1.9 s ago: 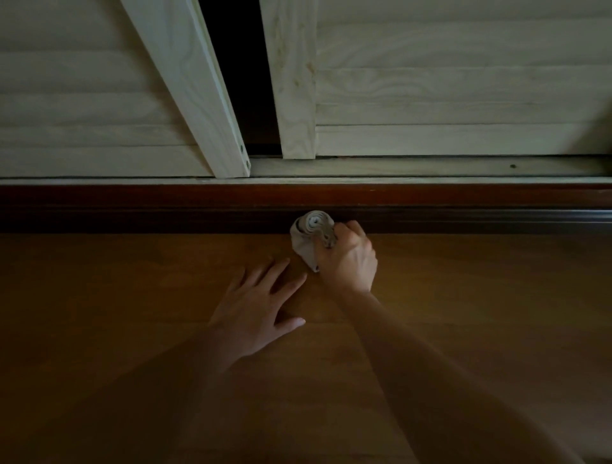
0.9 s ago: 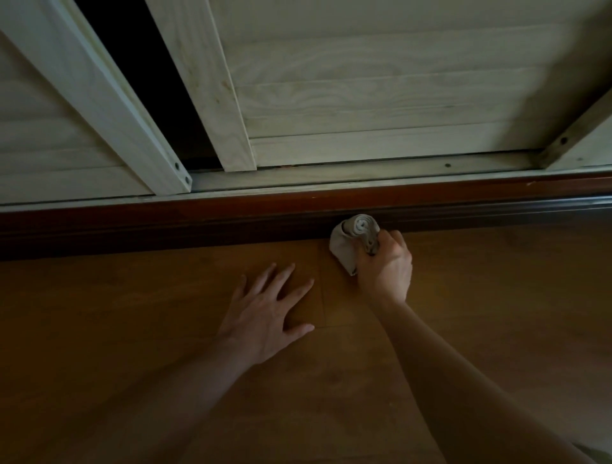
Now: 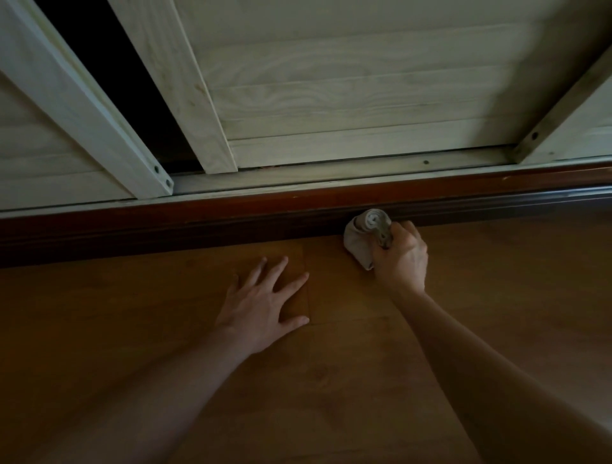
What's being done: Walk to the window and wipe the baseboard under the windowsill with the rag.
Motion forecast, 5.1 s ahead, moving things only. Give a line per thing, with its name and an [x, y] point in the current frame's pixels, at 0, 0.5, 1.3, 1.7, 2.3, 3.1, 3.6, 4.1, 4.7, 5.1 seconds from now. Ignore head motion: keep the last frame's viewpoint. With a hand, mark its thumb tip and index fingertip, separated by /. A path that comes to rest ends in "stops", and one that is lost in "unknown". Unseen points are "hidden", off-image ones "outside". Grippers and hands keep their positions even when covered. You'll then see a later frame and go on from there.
rolled grey rag: [366, 235] [364, 235] [358, 236] [361, 235] [390, 233] [406, 232] [394, 232] [435, 229] [415, 232] [398, 232]
left hand: [309, 318]/[307, 269] [310, 317]/[307, 268] [333, 322]/[326, 276] [356, 317]/[348, 271] [361, 310]/[359, 265] [364, 308]/[363, 264] [367, 308]/[366, 265] [368, 307]/[368, 264] [360, 310]/[363, 270] [370, 305]/[372, 266]
right hand: [374, 236]/[383, 239] [371, 237]/[380, 242] [366, 237]/[377, 240] [367, 235]/[377, 238] [397, 234]/[405, 240] [414, 232]/[422, 239] [402, 232]/[411, 237] [444, 229]/[451, 234] [424, 232]/[430, 241] [406, 231]/[414, 232]

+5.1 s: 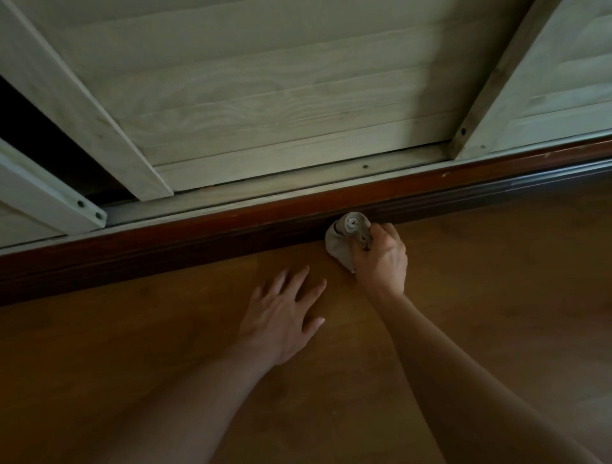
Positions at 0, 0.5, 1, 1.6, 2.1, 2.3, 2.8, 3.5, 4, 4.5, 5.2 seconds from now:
rolled grey rag: [347, 238] [386, 230] [395, 228] [416, 226] [425, 223] [402, 227] [445, 218] [477, 212] [465, 215] [452, 216] [491, 209]
left hand: [324, 316]/[325, 276] [362, 302]/[350, 263] [369, 294]/[359, 264] [364, 294]/[359, 267] [364, 292]/[359, 267] [364, 294]/[358, 268] [365, 292]/[359, 267] [404, 288]/[403, 262] [407, 291]/[404, 267] [434, 286]/[424, 263] [477, 279]/[461, 252]
right hand: [355, 237]/[363, 237] [394, 228]/[402, 232] [401, 227]/[410, 229] [426, 226]/[432, 232] [434, 222]/[441, 226] [412, 229]/[417, 229] [455, 218]/[462, 224] [489, 213]/[495, 217] [474, 215]/[482, 220] [459, 214]/[468, 216] [503, 209]/[508, 214]

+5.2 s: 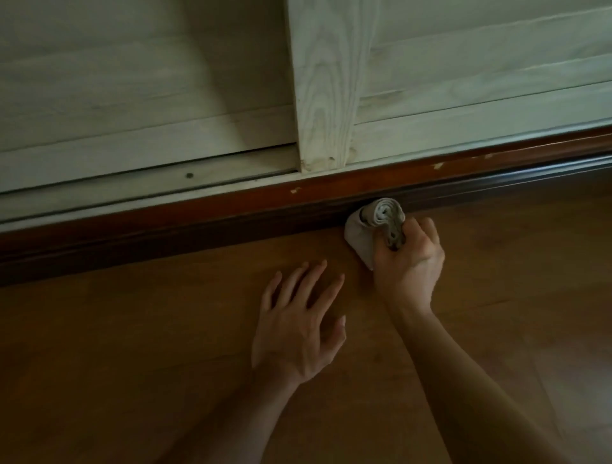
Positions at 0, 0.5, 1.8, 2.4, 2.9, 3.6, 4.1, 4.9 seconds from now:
rolled grey rag: [372, 229] [343, 233] [421, 219] [432, 217] [449, 213] [398, 224] [442, 216] [479, 209]
left hand: [341, 315]/[336, 277] [340, 317]/[336, 279] [338, 317]/[337, 276] [337, 316]/[336, 276] [336, 317]/[337, 275] [335, 317]/[337, 276] [336, 313]/[338, 275] [432, 294]/[420, 257]
right hand: [384, 230]/[391, 236] [353, 231]/[362, 229] [435, 220]/[444, 219] [446, 217]/[455, 211] [463, 216]/[473, 215] [406, 223]/[415, 220] [453, 215]/[463, 213] [488, 209]/[496, 206]

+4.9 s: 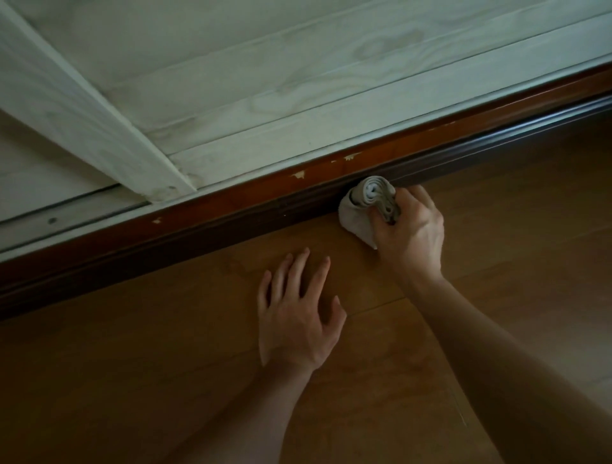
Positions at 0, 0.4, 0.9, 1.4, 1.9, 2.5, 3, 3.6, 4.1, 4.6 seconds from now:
rolled grey rag: [366, 208] [384, 202] [375, 203] [414, 190] [395, 197] [465, 174] [438, 184] [472, 173] [415, 191] [463, 176]
right hand: [373, 207]/[383, 202] [393, 201]/[403, 197] [382, 203]/[392, 201] [425, 191]/[433, 188] [407, 195]/[415, 193] [484, 176]/[489, 172] [452, 182]/[458, 183] [489, 172]/[493, 172] [425, 191]/[431, 193] [481, 173]/[485, 176]

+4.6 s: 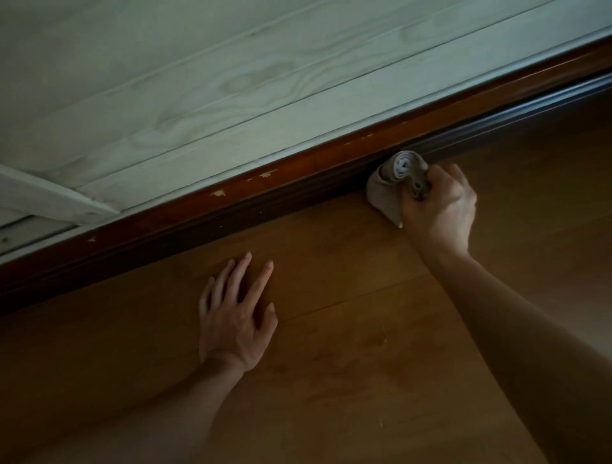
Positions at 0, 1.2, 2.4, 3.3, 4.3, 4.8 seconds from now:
rolled grey rag: [395, 185] [421, 177] [442, 169] [459, 162] [484, 153] [422, 174]
left hand: [269, 304]/[266, 263] [309, 288]/[310, 246] [403, 269]/[374, 230] [399, 268]/[377, 230] [402, 266]/[382, 227] [418, 265]/[393, 227]
right hand: [410, 182]/[418, 184] [436, 173]/[447, 175] [455, 166]/[463, 165] [473, 161]/[483, 158] [498, 151]/[505, 153] [431, 174]/[447, 175]

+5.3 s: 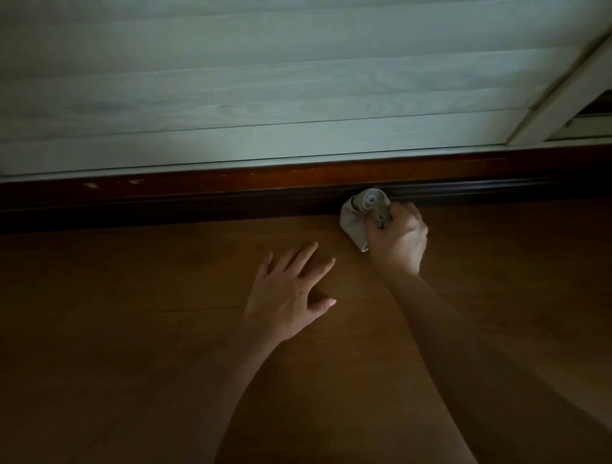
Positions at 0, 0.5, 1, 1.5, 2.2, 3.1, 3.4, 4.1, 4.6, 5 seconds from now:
rolled grey rag: [363, 216] [356, 215] [393, 213] [386, 214] [448, 210] [389, 212] [445, 209] [438, 210] [447, 210] [465, 208]
left hand: [335, 301]/[333, 256] [346, 296]/[336, 254] [346, 288]/[335, 255] [344, 288]/[335, 256] [345, 287]/[335, 255] [345, 287]/[335, 255] [350, 281]/[337, 250] [425, 289]/[409, 250] [432, 284]/[409, 248] [435, 285]/[412, 247]
right hand: [373, 218]/[384, 218] [366, 216]/[375, 212] [404, 214]/[413, 216] [394, 217]/[403, 216] [460, 212]/[468, 216] [401, 211]/[410, 214] [456, 210]/[469, 214] [446, 208]/[455, 210] [456, 209]/[466, 212] [474, 208]/[485, 211]

